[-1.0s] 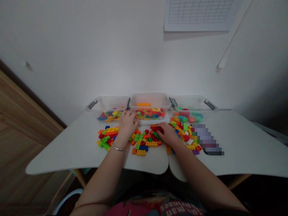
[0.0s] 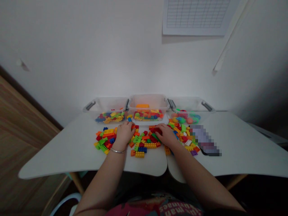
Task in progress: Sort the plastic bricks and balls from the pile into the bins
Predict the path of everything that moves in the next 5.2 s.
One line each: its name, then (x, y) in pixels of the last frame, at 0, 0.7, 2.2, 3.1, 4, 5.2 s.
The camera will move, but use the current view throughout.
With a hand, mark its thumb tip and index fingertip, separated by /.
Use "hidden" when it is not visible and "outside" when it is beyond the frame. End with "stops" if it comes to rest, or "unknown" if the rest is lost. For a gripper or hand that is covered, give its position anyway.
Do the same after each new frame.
small orange brick: (136, 127) (137, 127) (137, 105) hidden hidden hidden
blue brick: (129, 120) (129, 120) hidden (131, 122) (131, 123) (127, 109)
left hand: (134, 127)/(133, 126) (138, 128)/(138, 125) (136, 107)/(136, 104) (132, 124)/(131, 120) (132, 125)/(129, 123) (126, 111)/(124, 110)

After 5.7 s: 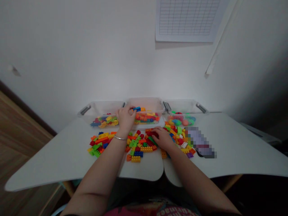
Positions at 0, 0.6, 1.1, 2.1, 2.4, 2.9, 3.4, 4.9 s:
blue brick: (137, 109) (136, 116) stops
yellow brick: (126, 121) (126, 121) (126, 121) (126, 121) (127, 120) (127, 124) (127, 127) (135, 107)
left hand: (135, 110)/(134, 108) (135, 112)/(138, 109) (124, 119)/(126, 120) (126, 125)/(124, 125) (127, 124)/(128, 120) (127, 126)/(126, 127) (128, 128)/(127, 127) (137, 110)/(132, 104)

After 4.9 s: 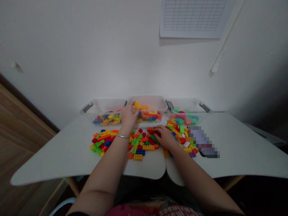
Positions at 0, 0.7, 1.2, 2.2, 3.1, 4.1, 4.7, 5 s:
red brick: (154, 132) (154, 132) (154, 132) (155, 131) (162, 117) hidden hidden hidden
left hand: (139, 108)/(134, 102) (138, 113)/(136, 105) (147, 134)/(149, 131) (145, 133)/(147, 131) (147, 136)/(150, 132) (147, 136)/(149, 133) stops
right hand: (155, 134)/(152, 131) (154, 134)/(152, 132) (156, 133)/(154, 128) (156, 132)/(155, 130) (161, 120)/(163, 113) (161, 114)/(160, 108) (155, 132)/(151, 128) (156, 131)/(155, 130)

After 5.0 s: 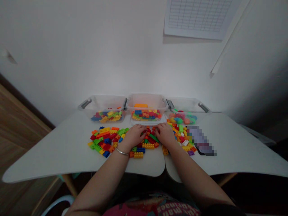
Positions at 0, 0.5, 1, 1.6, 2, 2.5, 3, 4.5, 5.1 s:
orange brick: (153, 129) (155, 128) (156, 129) (157, 125) (167, 108) (160, 107) hidden hidden hidden
long green brick: (154, 138) (154, 138) (154, 138) (154, 138) (154, 138) (154, 138) (154, 138) (156, 135) (159, 126)
right hand: (156, 129)/(155, 128) (155, 129)/(155, 127) (155, 130)/(155, 128) (156, 127)/(155, 124) (167, 110)/(167, 107) (160, 107)/(161, 104) (162, 113)/(160, 109) (158, 138)/(156, 132) (161, 129)/(161, 126)

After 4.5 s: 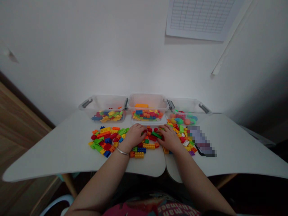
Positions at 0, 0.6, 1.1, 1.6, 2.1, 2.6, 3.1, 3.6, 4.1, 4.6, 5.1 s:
long green brick: (157, 135) (160, 126) (166, 107) (160, 106) (157, 114) hidden hidden hidden hidden hidden hidden
red brick: (156, 130) (156, 130) (156, 130) (156, 130) (156, 130) (156, 130) (156, 130) (157, 130) (165, 113) (159, 103) (154, 114)
right hand: (158, 138)/(156, 132) (162, 129)/(162, 126) (169, 110)/(171, 110) (162, 108)/(163, 105) (162, 115)/(161, 110) (157, 131)/(156, 126) (157, 132)/(156, 130) (157, 132)/(156, 130) (164, 116)/(165, 112) (158, 105)/(159, 103) (157, 106)/(158, 105)

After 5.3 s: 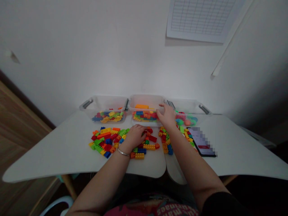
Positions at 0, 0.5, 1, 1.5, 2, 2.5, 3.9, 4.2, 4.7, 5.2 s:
small red brick: (150, 131) (150, 131) (153, 130) (155, 130) (159, 127) (166, 104) hidden hidden hidden hidden
left hand: (146, 134)/(148, 130) (146, 133)/(148, 130) (145, 133)/(147, 131) (146, 133)/(147, 131) (146, 133)/(147, 131) (145, 133)/(147, 131) (144, 133)/(145, 122) stops
right hand: (158, 109)/(159, 106) (156, 130)/(151, 128) (157, 132)/(152, 130) (155, 132)/(155, 131) (158, 128)/(158, 126) (166, 108)/(169, 105) (153, 126)/(148, 125) (154, 129)/(146, 126) (154, 130)/(148, 127) (155, 129)/(150, 127)

